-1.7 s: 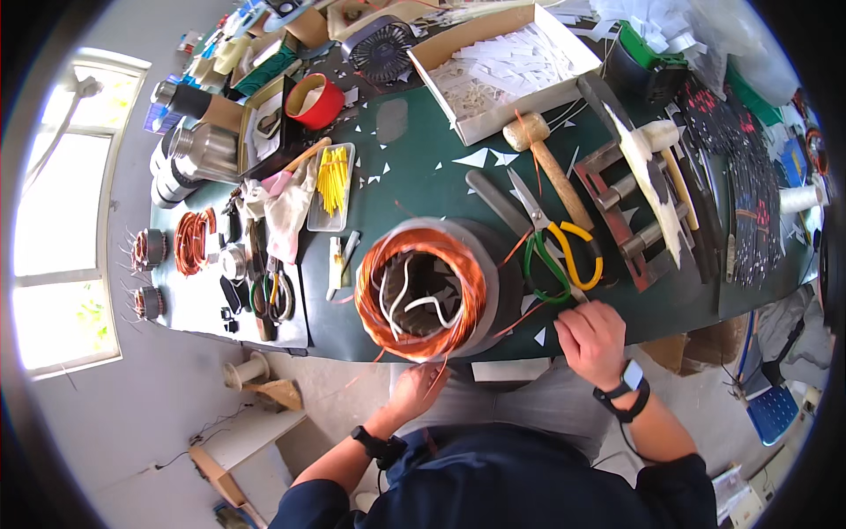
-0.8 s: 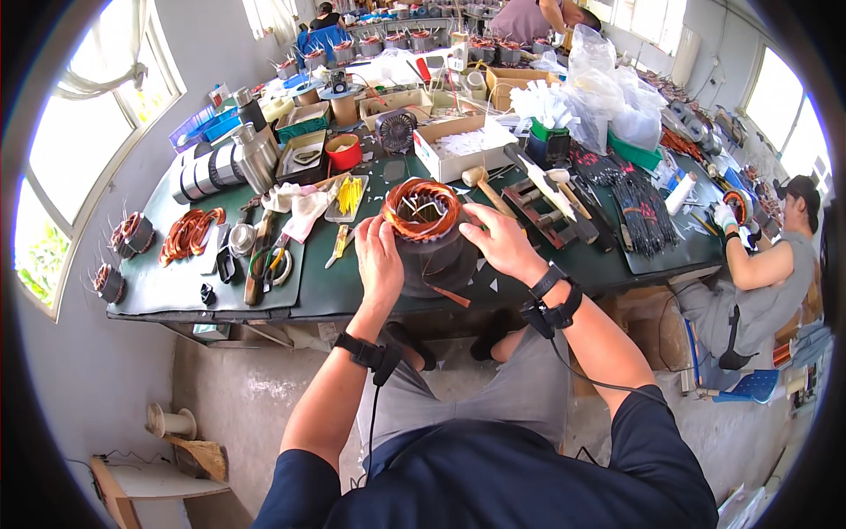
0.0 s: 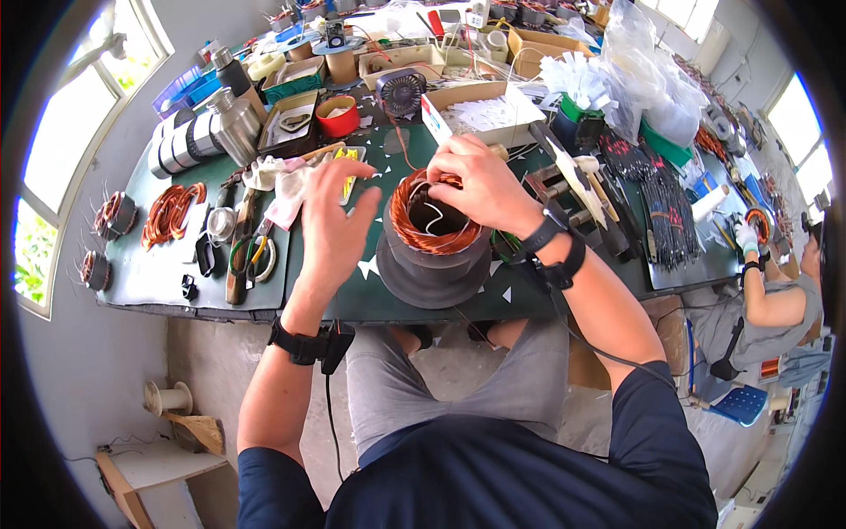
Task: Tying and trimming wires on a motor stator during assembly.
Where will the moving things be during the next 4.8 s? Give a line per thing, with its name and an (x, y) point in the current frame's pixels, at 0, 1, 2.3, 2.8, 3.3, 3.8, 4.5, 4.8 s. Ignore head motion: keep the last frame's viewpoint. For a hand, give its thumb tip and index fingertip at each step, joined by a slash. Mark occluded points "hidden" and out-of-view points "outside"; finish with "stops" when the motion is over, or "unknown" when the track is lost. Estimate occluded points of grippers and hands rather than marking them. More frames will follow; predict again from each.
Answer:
left hand: (373, 195)/(366, 172) (419, 163)/(411, 163) (415, 194)/(411, 172) (417, 184)/(413, 179) (415, 198)/(401, 176) (418, 213)/(413, 202) (429, 183)/(419, 170) (415, 198)/(406, 174)
right hand: (436, 183)/(439, 176) (437, 180)/(443, 170) (459, 181)/(440, 170) (452, 170)/(446, 152) (438, 181)/(423, 178) (457, 187)/(455, 180) (447, 186)/(450, 181) (449, 184)/(429, 177)

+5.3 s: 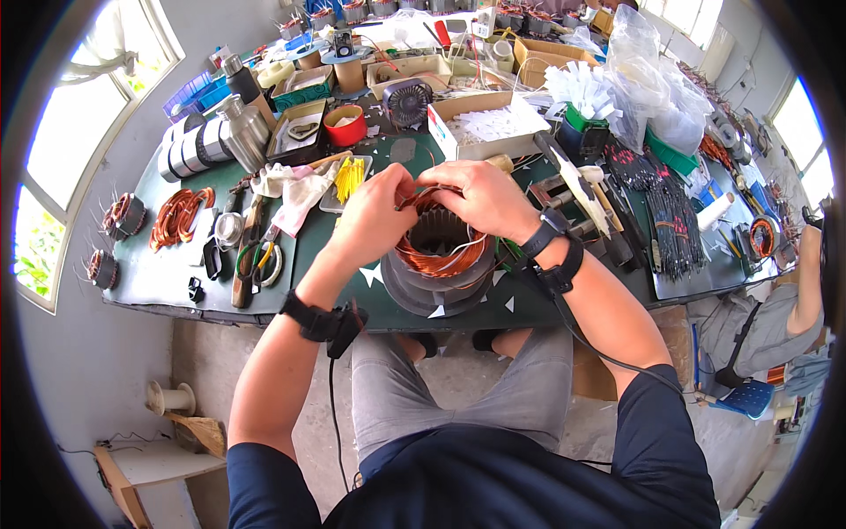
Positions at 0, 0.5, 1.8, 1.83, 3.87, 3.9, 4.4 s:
motor stator with copper windings: (440, 243) (434, 246) (423, 252) (422, 253) (441, 242) stops
left hand: (408, 212)/(406, 190) (402, 205)/(397, 190) (389, 219)/(387, 197) (390, 218)/(388, 196) (350, 237)/(355, 224) (369, 232)/(377, 220) (308, 301)/(328, 301)
right hand: (438, 193)/(424, 184) (434, 195)/(420, 189) (432, 194)/(408, 195) (433, 194)/(409, 195) (551, 270)/(544, 253) (515, 296)/(510, 275) (570, 304)/(548, 309)

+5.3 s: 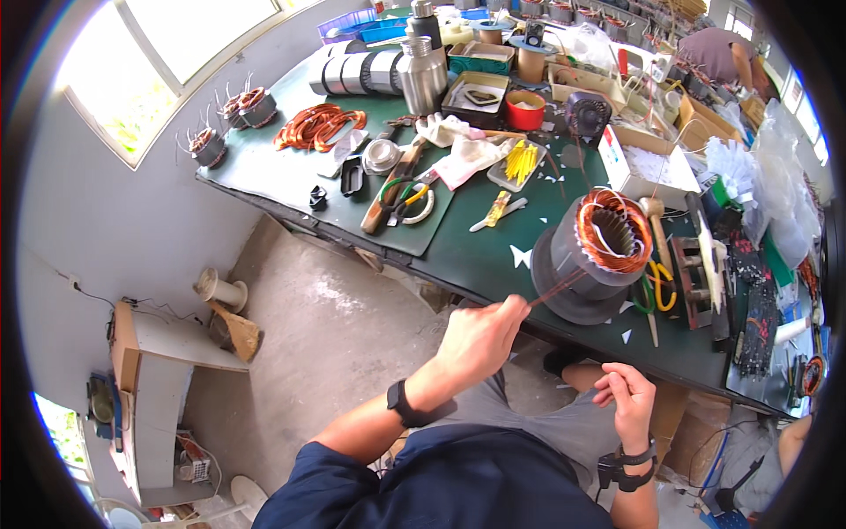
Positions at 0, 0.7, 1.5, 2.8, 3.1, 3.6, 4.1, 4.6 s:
scissors with green and white handles: (411, 196) (403, 198) (597, 373) (587, 354) (585, 353) (570, 377) (685, 400) (698, 342)
left hand: (524, 315)/(514, 315) (396, 204)/(383, 197) (543, 370)/(544, 351) (545, 323)/(548, 339) (546, 322)/(547, 339) (523, 334)/(524, 350) (389, 214)/(396, 219) outside
right hand: (613, 374)/(604, 367) (581, 391)/(575, 382) (559, 389)/(581, 347) (566, 379)/(574, 354) (565, 379)/(574, 353) (550, 395)/(559, 380) (667, 402)/(671, 394) (672, 363)/(673, 351)

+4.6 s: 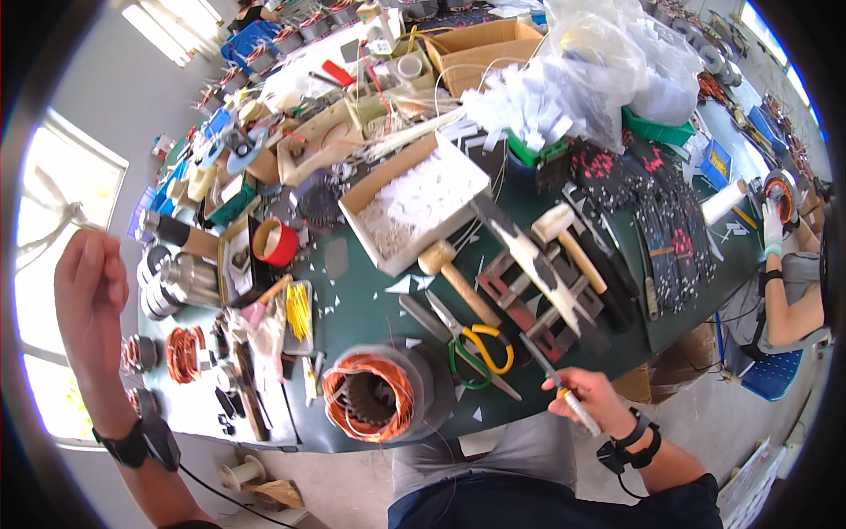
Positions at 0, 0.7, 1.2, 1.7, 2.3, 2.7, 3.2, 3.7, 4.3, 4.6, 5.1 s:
scissors with green and white handles: (562, 389) (648, 342) (619, 260) hidden hidden hidden hidden hidden hidden hidden hidden
left hand: (87, 237)/(106, 247) (458, 11)/(455, 16) (422, 7)/(420, 13) outside (173, 407)/(185, 408) (334, 510)/(367, 512) (111, 455)/(128, 452) unknown
right hand: (546, 411)/(547, 389) (634, 355)/(639, 347) (631, 293)/(633, 260) (356, 462)/(330, 466) (181, 362)/(184, 340) (249, 447)/(233, 448) (351, 517)/(329, 506) outside (223, 477)/(242, 481) (388, 490)/(389, 477) (402, 498)/(389, 484)

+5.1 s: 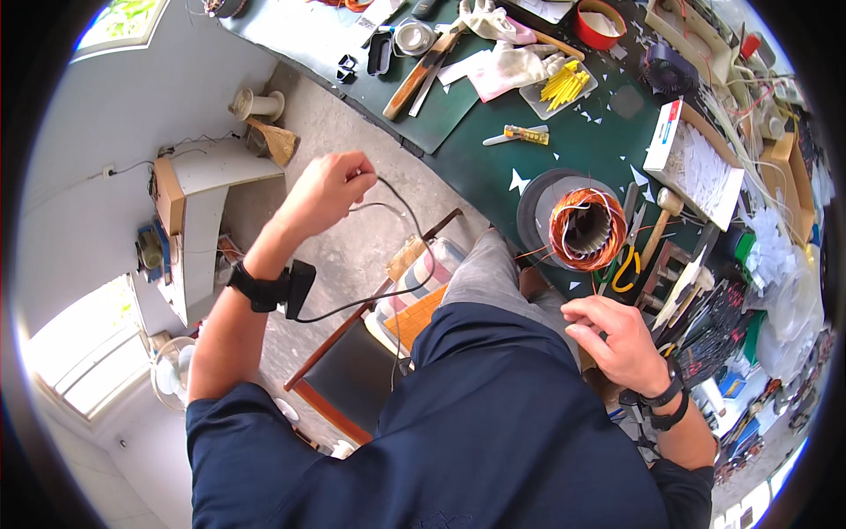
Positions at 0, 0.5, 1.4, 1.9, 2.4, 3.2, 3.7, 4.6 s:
left hand: (372, 179)/(365, 183) (327, 287)/(328, 291) (454, 233)/(462, 223) (485, 235)/(486, 229) (533, 285)/(547, 246) (384, 44)/(404, 31) (506, 231)/(514, 226) (494, 255)/(495, 251)
right hand: (572, 331)/(569, 313) (567, 357)/(570, 344) (502, 324)/(506, 316) (503, 315)/(509, 306) (387, 260)/(382, 225) (422, 264)/(423, 260) (413, 324)/(414, 318) (411, 311)/(415, 301)

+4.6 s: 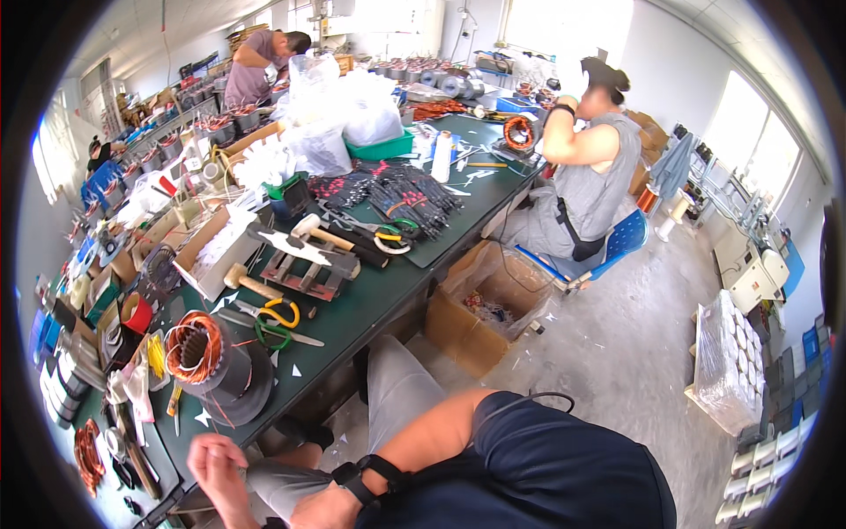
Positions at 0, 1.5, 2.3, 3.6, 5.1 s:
left hand: (210, 444)/(221, 447) (222, 462)/(233, 462) (218, 411)/(233, 413) (168, 470)/(175, 463) (219, 419)/(216, 426)
right hand: outside (336, 489)/(333, 480) (322, 455)/(323, 448) (317, 349)/(310, 349) (250, 368)/(235, 358)

